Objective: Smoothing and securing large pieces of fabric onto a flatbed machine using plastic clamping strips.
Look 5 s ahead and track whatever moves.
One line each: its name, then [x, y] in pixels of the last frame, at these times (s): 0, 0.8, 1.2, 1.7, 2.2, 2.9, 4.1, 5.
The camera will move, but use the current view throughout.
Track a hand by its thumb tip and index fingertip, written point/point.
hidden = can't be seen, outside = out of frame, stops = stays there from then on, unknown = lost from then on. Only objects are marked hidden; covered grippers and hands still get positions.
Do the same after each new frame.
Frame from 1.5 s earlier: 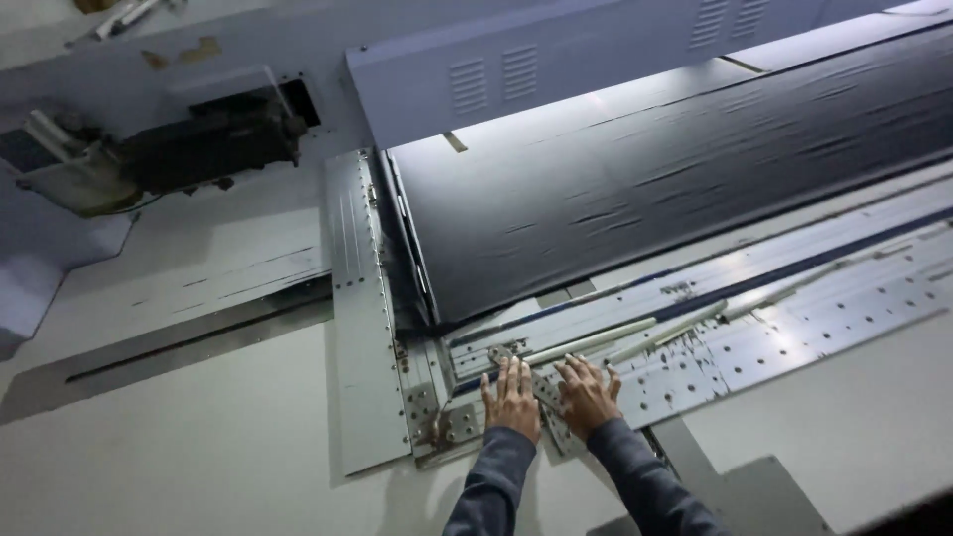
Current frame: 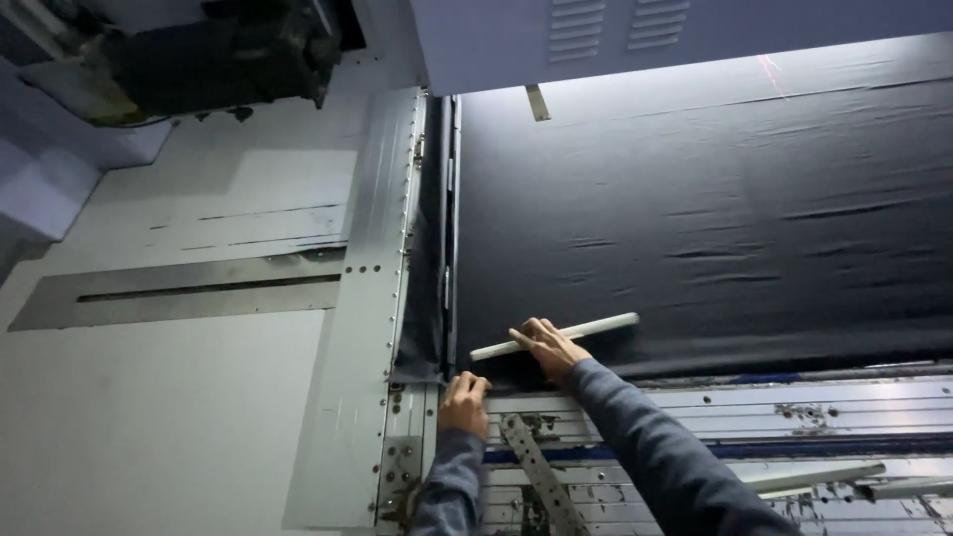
black fabric sheet: [685, 223] [709, 226] [719, 221] [706, 230] [688, 235] [674, 234] stops
white plastic clamping strip: [555, 337] [555, 342] [555, 342] [555, 342] [550, 363] [542, 384] [549, 389] [548, 393]
left hand: [477, 395]/[488, 390] [487, 389]/[494, 383] [598, 376]/[597, 372] [607, 394]/[602, 375] [604, 407]/[602, 411] [610, 425]/[604, 422] [471, 394]/[465, 387] [471, 392]/[469, 398]
right hand: [527, 352]/[505, 333] [612, 380]/[598, 357] [611, 385]/[605, 372] [620, 387]/[615, 382] [551, 347]/[561, 303] [540, 367]/[560, 315] [545, 366]/[551, 321] [549, 368]/[552, 324]

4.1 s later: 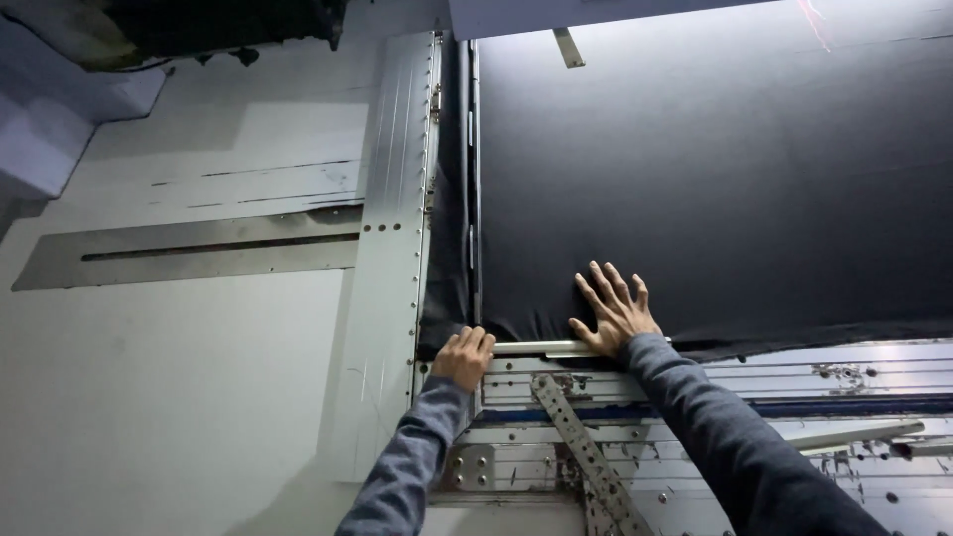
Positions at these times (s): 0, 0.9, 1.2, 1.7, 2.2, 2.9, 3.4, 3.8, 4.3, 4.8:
left hand: [492, 353]/[486, 347] [492, 351]/[490, 357] [489, 349]/[489, 355] [500, 357]/[494, 357] [483, 371]/[485, 351] [482, 363]/[480, 350] [494, 357]/[487, 356] [480, 364]/[477, 363] [471, 360]/[473, 355] [480, 351]/[480, 354]

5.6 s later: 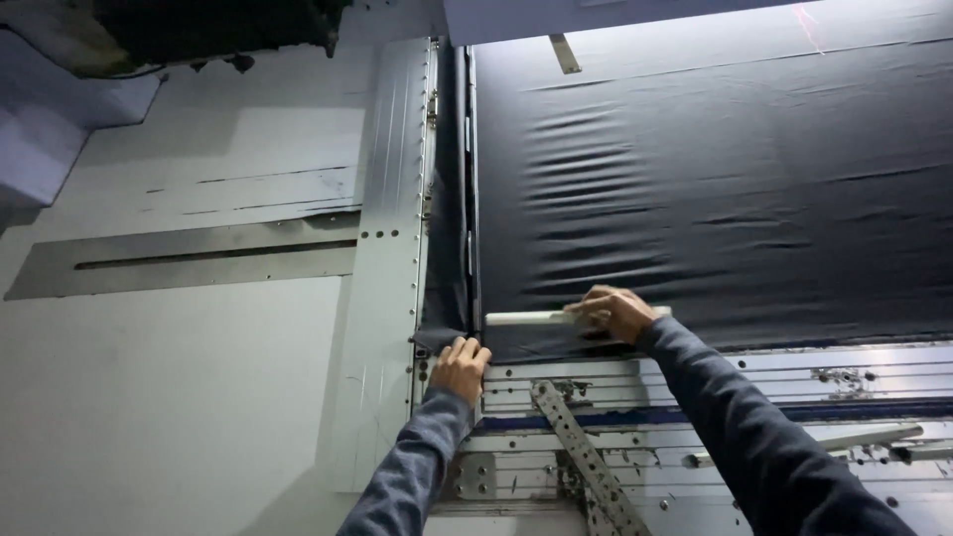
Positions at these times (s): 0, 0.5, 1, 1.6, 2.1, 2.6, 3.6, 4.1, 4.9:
black fabric sheet: [692, 191] [717, 182] [736, 182] [713, 184] [706, 188] [701, 187] [735, 182] stops
white plastic clamping strip: [578, 316] [567, 307] [567, 307] [573, 321] [572, 341] [579, 351] stops
left hand: [475, 364]/[482, 362] [486, 359]/[480, 357] [610, 345]/[619, 329] [611, 367]/[619, 364] [609, 374]/[614, 372] [613, 381]/[613, 383] [505, 350]/[502, 357] [498, 356]/[496, 361] [489, 367]/[486, 364]
right hand: [582, 322]/[570, 315] [603, 349]/[609, 311] [630, 352]/[628, 348] [623, 300]/[626, 292] [564, 326]/[587, 276] [567, 332]/[582, 278] stops

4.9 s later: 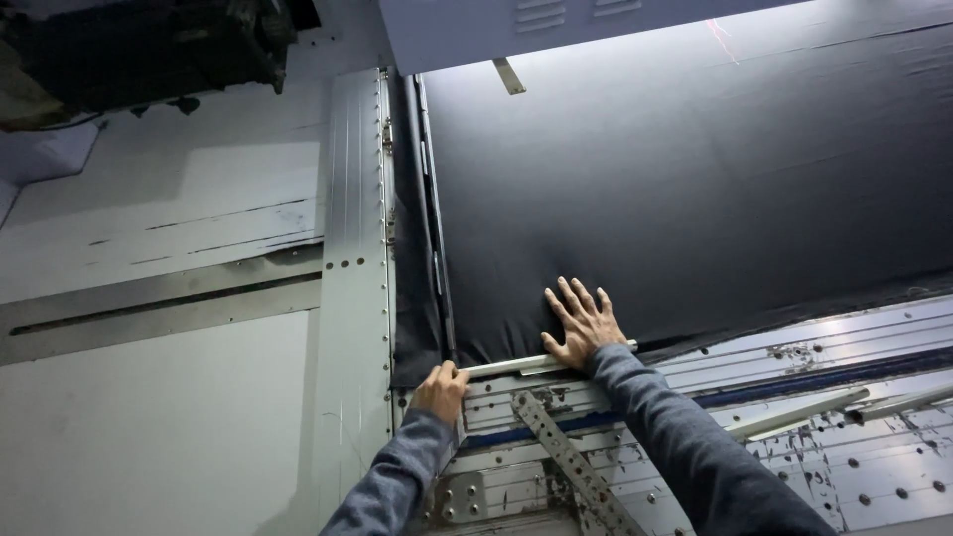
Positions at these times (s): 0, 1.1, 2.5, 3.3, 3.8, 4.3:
black fabric sheet: [677, 186] [665, 187] [656, 184] [655, 186] [661, 183] [673, 177]

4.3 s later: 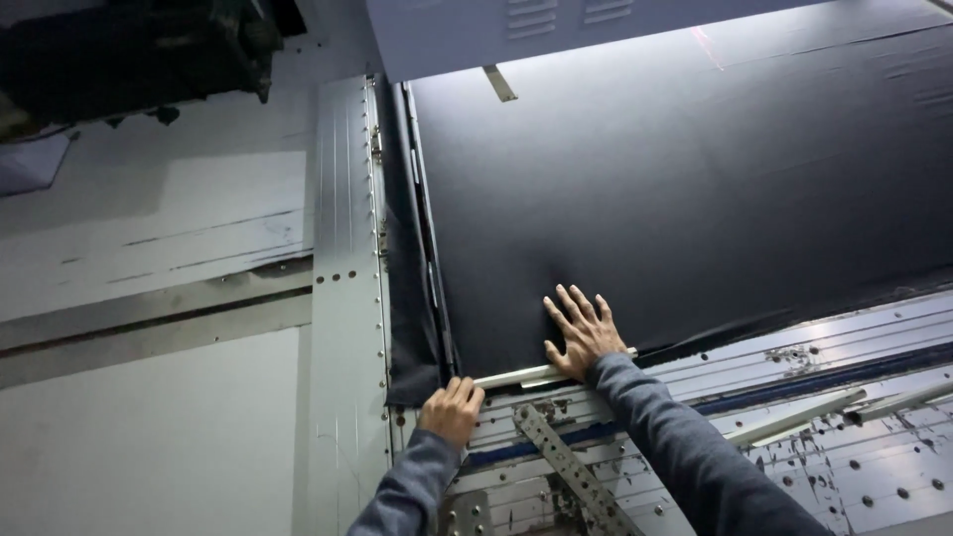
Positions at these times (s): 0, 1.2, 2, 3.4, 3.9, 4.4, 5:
black fabric sheet: [670, 186] [652, 194] [648, 192] [637, 192] [647, 196] [657, 187] [715, 172]
left hand: [467, 398]/[473, 397] [492, 401]/[480, 402] [479, 410]/[473, 412] [538, 335]/[492, 306] [531, 326]/[489, 305] [527, 323]/[482, 299] [508, 326]/[480, 303]
right hand: [546, 346]/[545, 297] [546, 348]/[544, 303] [549, 345]/[544, 303] [545, 349]/[540, 299] [536, 339]/[545, 291] [535, 336]/[545, 289] [616, 349]/[616, 308]

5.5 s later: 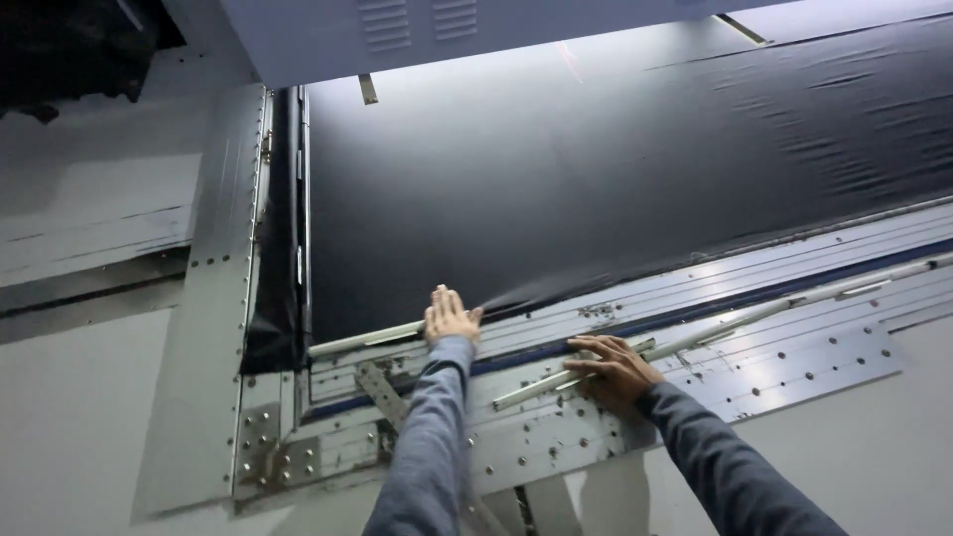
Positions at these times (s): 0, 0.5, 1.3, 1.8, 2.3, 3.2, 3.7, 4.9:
black fabric sheet: [596, 176] [596, 176] [581, 173] [587, 174] [577, 174] [563, 170] [563, 164] [626, 158]
white plastic clamping strip: [573, 375] [609, 299] [555, 254] [555, 254] [553, 269] [544, 297] [548, 296] [528, 310]
white plastic clamping strip: [718, 328] [718, 328] [718, 328] [718, 328] [718, 328] [718, 328] [718, 328] [698, 345]
left hand: [479, 306]/[453, 293] [518, 326]/[502, 304] [566, 280]/[558, 283] [586, 288]/[585, 290] [591, 315]/[592, 298] [588, 305]/[590, 313] [540, 256]/[505, 242] [548, 264]/[530, 245]
right hand: [579, 387]/[563, 365] [616, 304]/[613, 302] [573, 283]/[570, 256] [608, 288]/[608, 285] [605, 267]/[604, 262] [539, 276]/[537, 237] [544, 269]/[538, 235] [708, 342]/[690, 312]

